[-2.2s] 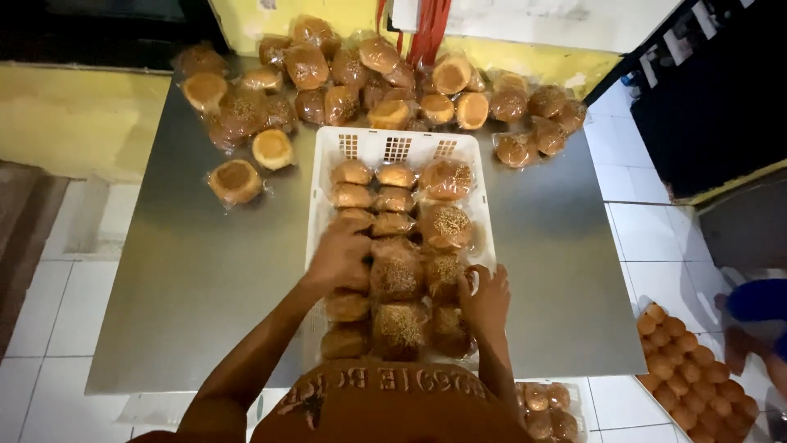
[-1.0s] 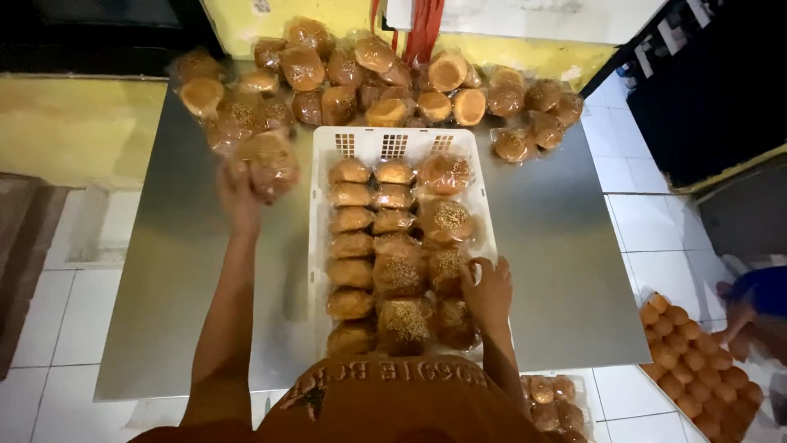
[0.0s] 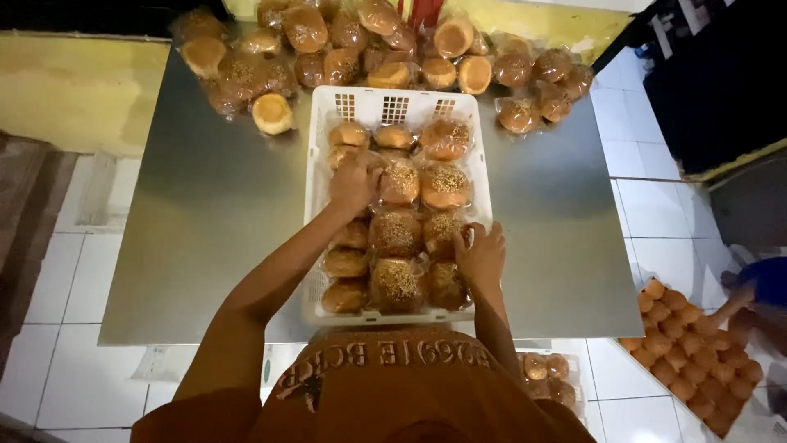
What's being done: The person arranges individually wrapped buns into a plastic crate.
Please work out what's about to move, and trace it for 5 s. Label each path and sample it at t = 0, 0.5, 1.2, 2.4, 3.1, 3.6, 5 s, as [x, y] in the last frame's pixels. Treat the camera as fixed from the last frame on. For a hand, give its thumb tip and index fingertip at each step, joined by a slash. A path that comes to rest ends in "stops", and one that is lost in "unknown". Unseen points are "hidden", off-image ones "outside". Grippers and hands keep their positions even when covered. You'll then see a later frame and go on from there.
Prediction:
white plastic crate: [397, 204] [397, 204] [397, 204] [397, 204] [397, 204] [371, 203] [361, 207]
wrapped sesame bun: [397, 181] [400, 179] [355, 169] stops
wrapped sesame bun: [272, 113] [272, 113] [272, 113] [245, 93] [258, 84] [372, 127] [363, 129]
left hand: [380, 171]/[375, 153] [381, 196]/[392, 153] [263, 124]/[255, 107] [271, 127]/[252, 110] [276, 106]/[279, 96] [378, 118]/[360, 114] [347, 128]/[334, 124]
right hand: [455, 236]/[472, 225] [449, 233]/[470, 220] [435, 177]/[454, 150] [408, 165]/[416, 149] [411, 162]/[415, 150] [429, 148]/[436, 139] [441, 156]/[449, 132]

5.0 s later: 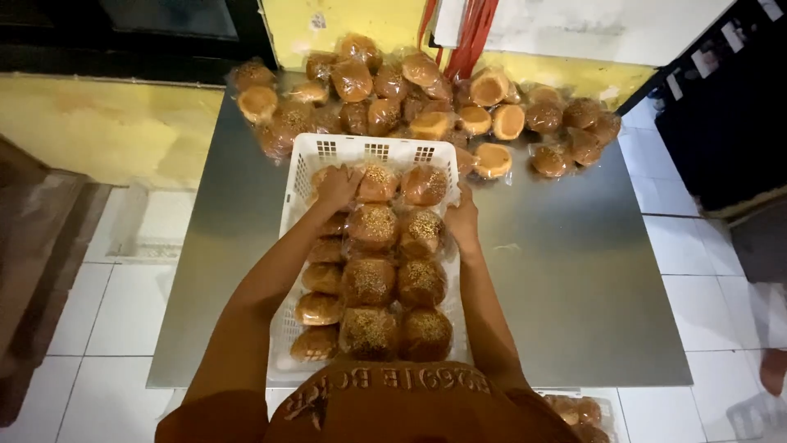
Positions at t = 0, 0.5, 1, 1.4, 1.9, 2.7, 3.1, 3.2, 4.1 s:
white plastic crate: [373, 252] [374, 251] [367, 250] [357, 252] [346, 251] [349, 238] [348, 237] [347, 235] [341, 250]
wrapped sesame bun: [376, 183] [376, 183] [335, 165] stops
wrapped sesame bun: [462, 162] [462, 162] [462, 162] [455, 167] [444, 169] [295, 245] [268, 329] [269, 333] [283, 324]
left hand: [362, 176]/[351, 172] [364, 169]/[348, 165] [346, 181]/[335, 183] [278, 225]/[267, 210] [264, 226]/[245, 208] [272, 210]/[263, 195] [270, 208]/[265, 198] [269, 207]/[265, 196] [264, 219]/[260, 207]
right hand: [452, 204]/[460, 181] [455, 205]/[461, 181] [447, 202]/[457, 179] [460, 178]/[459, 166] [443, 181]/[449, 157] [310, 271]/[314, 206] [293, 353]/[262, 309] [296, 355]/[263, 313] [387, 166]/[391, 151]

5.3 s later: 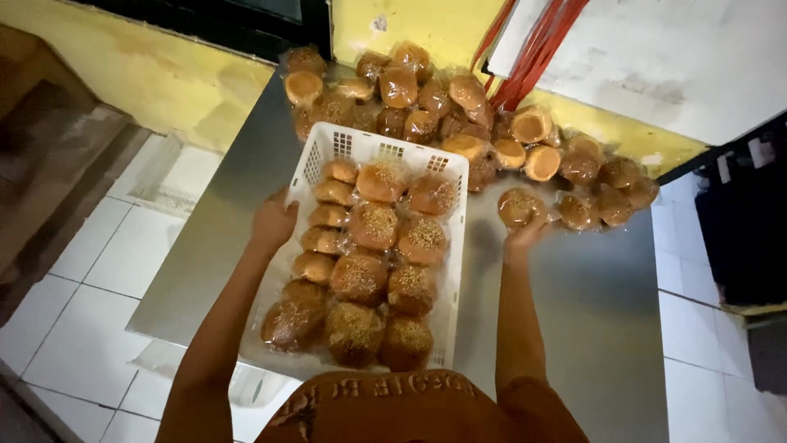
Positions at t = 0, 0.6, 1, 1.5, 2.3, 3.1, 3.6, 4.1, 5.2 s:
wrapped sesame bun: [520, 208] [392, 211] [335, 235] [323, 269] [331, 271] [321, 262] [325, 259] [328, 279] [328, 279]
wrapped sesame bun: [465, 146] [465, 146] [465, 146] [465, 146] [465, 146] [465, 146] [506, 92] [363, 185] [337, 222]
left hand: [296, 203]/[290, 185] [336, 229]/[331, 185] [328, 265]/[313, 213] [313, 283]/[303, 237] [333, 277]/[315, 240] [335, 285]/[323, 245] [337, 267]/[325, 243] [322, 183]/[328, 183] [324, 234]/[322, 204]
right hand: [542, 205]/[547, 199] [418, 203]/[415, 193] [346, 240]/[379, 210] [325, 295]/[332, 234] [341, 297]/[326, 243] [470, 149]/[485, 141] [513, 111]/[503, 119] [396, 187]/[402, 197] [355, 241]/[342, 212]

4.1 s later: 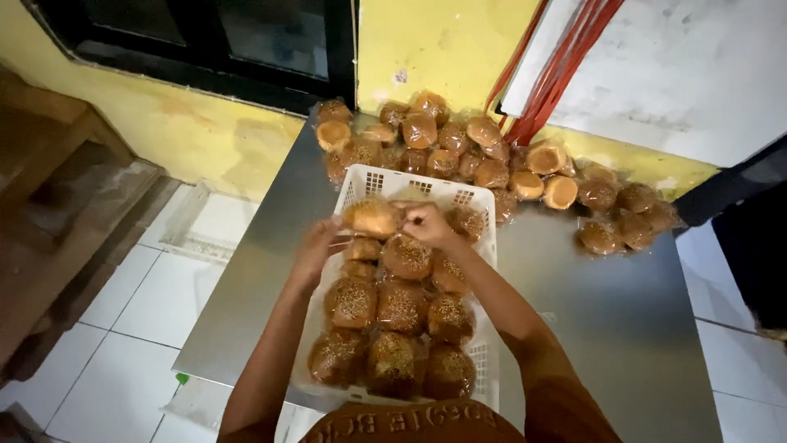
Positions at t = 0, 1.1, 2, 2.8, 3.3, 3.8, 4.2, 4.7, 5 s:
white plastic crate: [403, 285] [403, 285] [403, 285] [403, 285] [403, 285] [403, 285] [399, 296] [417, 315] [423, 325]
wrapped sesame bun: [373, 218] [352, 258] [347, 258] [341, 253] [354, 258] [361, 260] [363, 280] stops
wrapped sesame bun: [503, 204] [503, 204] [481, 197] [496, 173] [347, 196] [354, 212] [364, 223] [389, 245] [389, 245]
left hand: [335, 223]/[340, 223] [341, 271]/[337, 243] [359, 269]/[356, 246] [357, 255]/[338, 230] [340, 251]/[333, 218] [338, 245]/[337, 220] [331, 255]/[330, 234] [327, 307]/[327, 294] [330, 317]/[323, 306]
right hand: [403, 220]/[410, 229] [370, 275]/[356, 249] [468, 198]/[475, 181] [476, 178]/[509, 166] [344, 221]/[348, 174] [364, 235]/[351, 192] [383, 253]/[376, 219] [501, 328]/[512, 309] [508, 340]/[513, 329]

